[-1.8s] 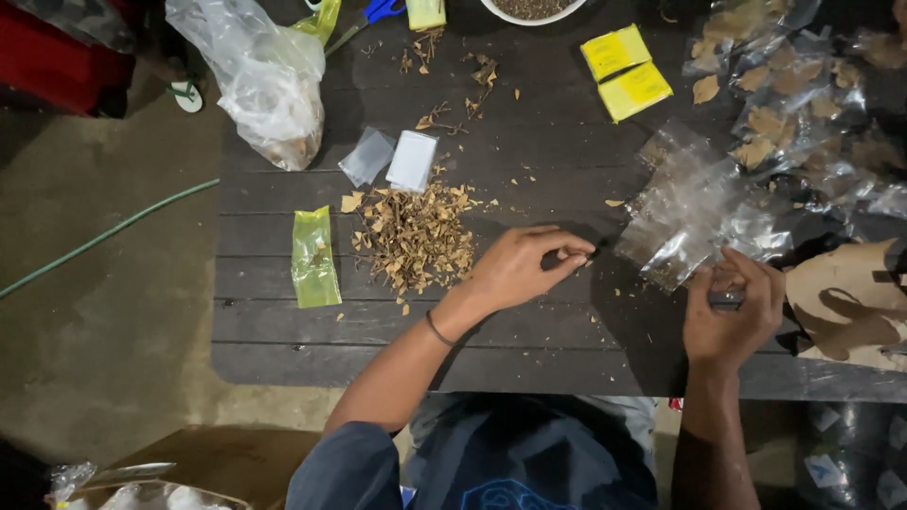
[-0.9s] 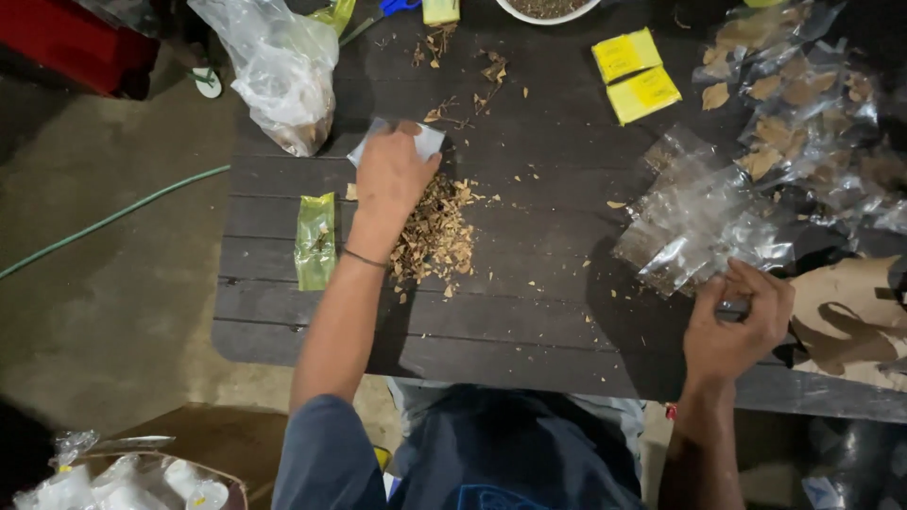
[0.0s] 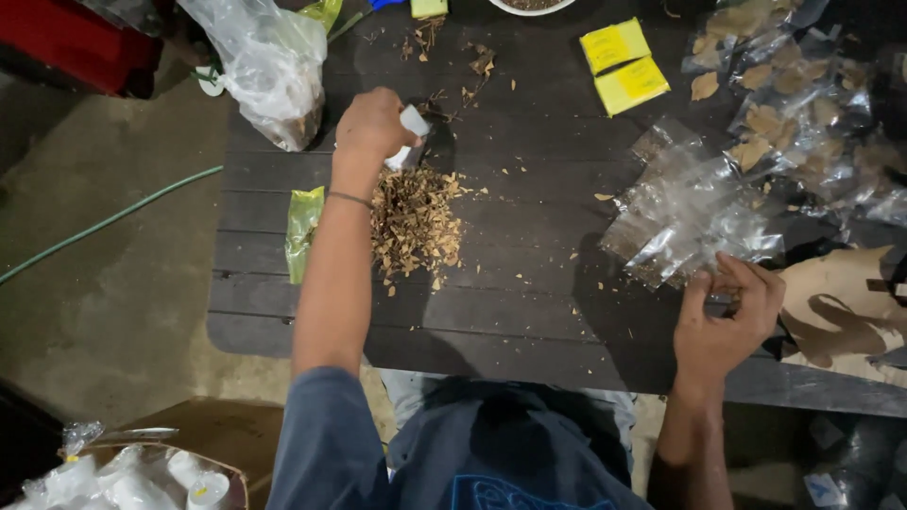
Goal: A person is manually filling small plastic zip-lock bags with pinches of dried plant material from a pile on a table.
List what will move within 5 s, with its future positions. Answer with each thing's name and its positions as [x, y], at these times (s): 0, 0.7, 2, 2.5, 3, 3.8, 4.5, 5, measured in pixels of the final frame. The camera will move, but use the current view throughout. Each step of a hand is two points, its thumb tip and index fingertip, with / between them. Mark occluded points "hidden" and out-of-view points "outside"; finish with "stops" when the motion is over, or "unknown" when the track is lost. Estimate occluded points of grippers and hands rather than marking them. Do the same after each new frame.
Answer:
white stack of small zip-lock bags: [410, 135] [461, 190] [481, 188] [477, 190] [479, 191] [473, 186] [469, 183] [465, 178]
small clear zip-lock bag: hidden hidden [521, 206] [522, 194] [527, 196] [519, 184] [653, 24] [627, 11]
left hand: [420, 143]/[395, 132] [473, 181]/[459, 180] [514, 202]/[514, 194] [515, 207]/[513, 194] [518, 213]/[522, 192] [512, 205]/[515, 186] [488, 182]/[508, 175] [501, 192]/[505, 179]
right hand: [714, 269]/[719, 255] [485, 208]/[494, 183] [541, 187]/[548, 177] [530, 199]/[540, 182] [530, 207]/[550, 192] [544, 187]/[557, 176] [681, 26]/[683, 37] [506, 183]/[510, 148]

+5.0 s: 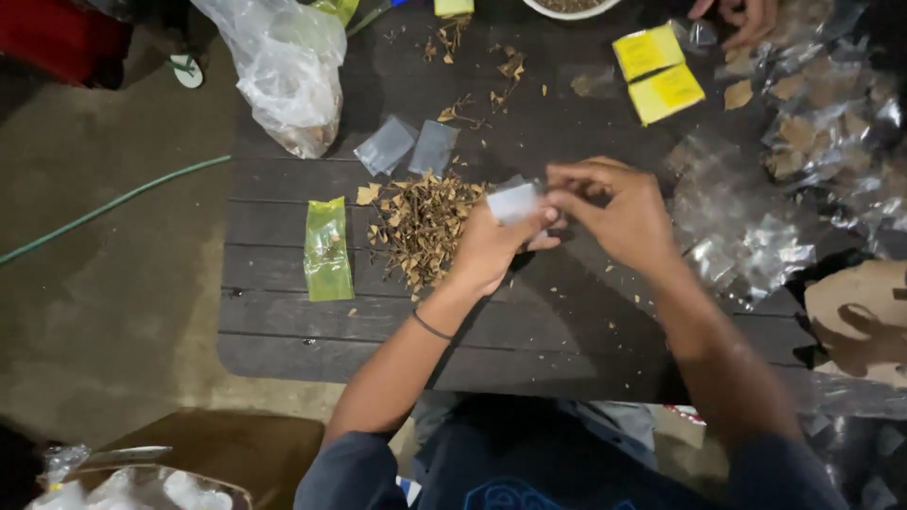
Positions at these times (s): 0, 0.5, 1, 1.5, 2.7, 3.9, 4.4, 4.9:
white stack of small zip-lock bags: [513, 203] [515, 209] [510, 211] [521, 216] [518, 207] [549, 245] [555, 249] [543, 239]
small clear zip-lock bag: hidden [562, 210] [565, 211] [572, 228] [729, 57] [724, 37] hidden hidden
small clear zip-lock bag: hidden hidden hidden hidden hidden [613, 278] [613, 284] [614, 257]
left hand: [548, 216]/[550, 201] [557, 224]/[552, 207] [558, 224]/[552, 212] [564, 234]/[561, 220] [552, 219]/[558, 207] [590, 272]/[581, 252] [598, 291]/[595, 262] [590, 269]/[583, 245]
right hand: [552, 206]/[556, 169] [575, 216]/[577, 192] [569, 211]/[571, 200] [570, 224]/[581, 213] [754, 41]/[749, 37] [602, 260]/[613, 247] [596, 276]/[618, 257] [624, 249]/[625, 233]

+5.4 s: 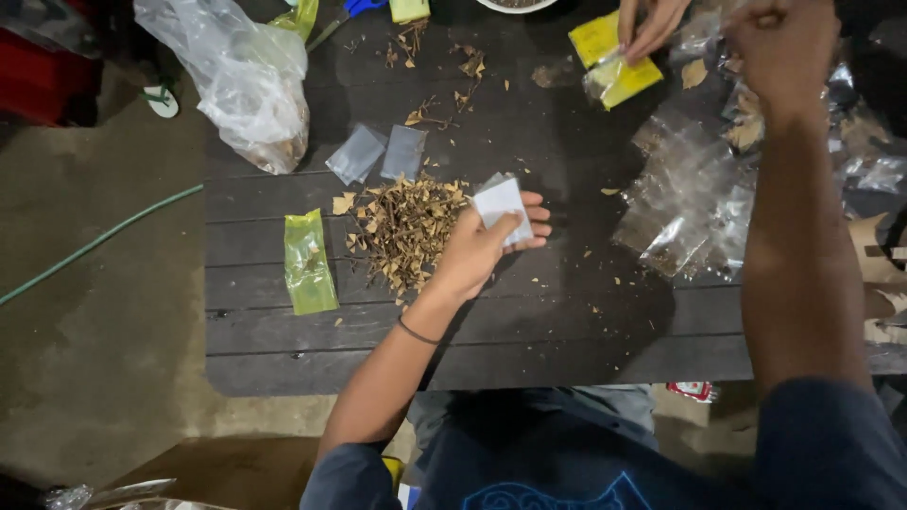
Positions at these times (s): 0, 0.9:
small clear zip-lock bag: [704, 28] [653, 33]
left hand: [520, 212]/[538, 201] [546, 228]/[536, 214]
right hand: [726, 24]/[729, 21] [548, 207]/[553, 195]

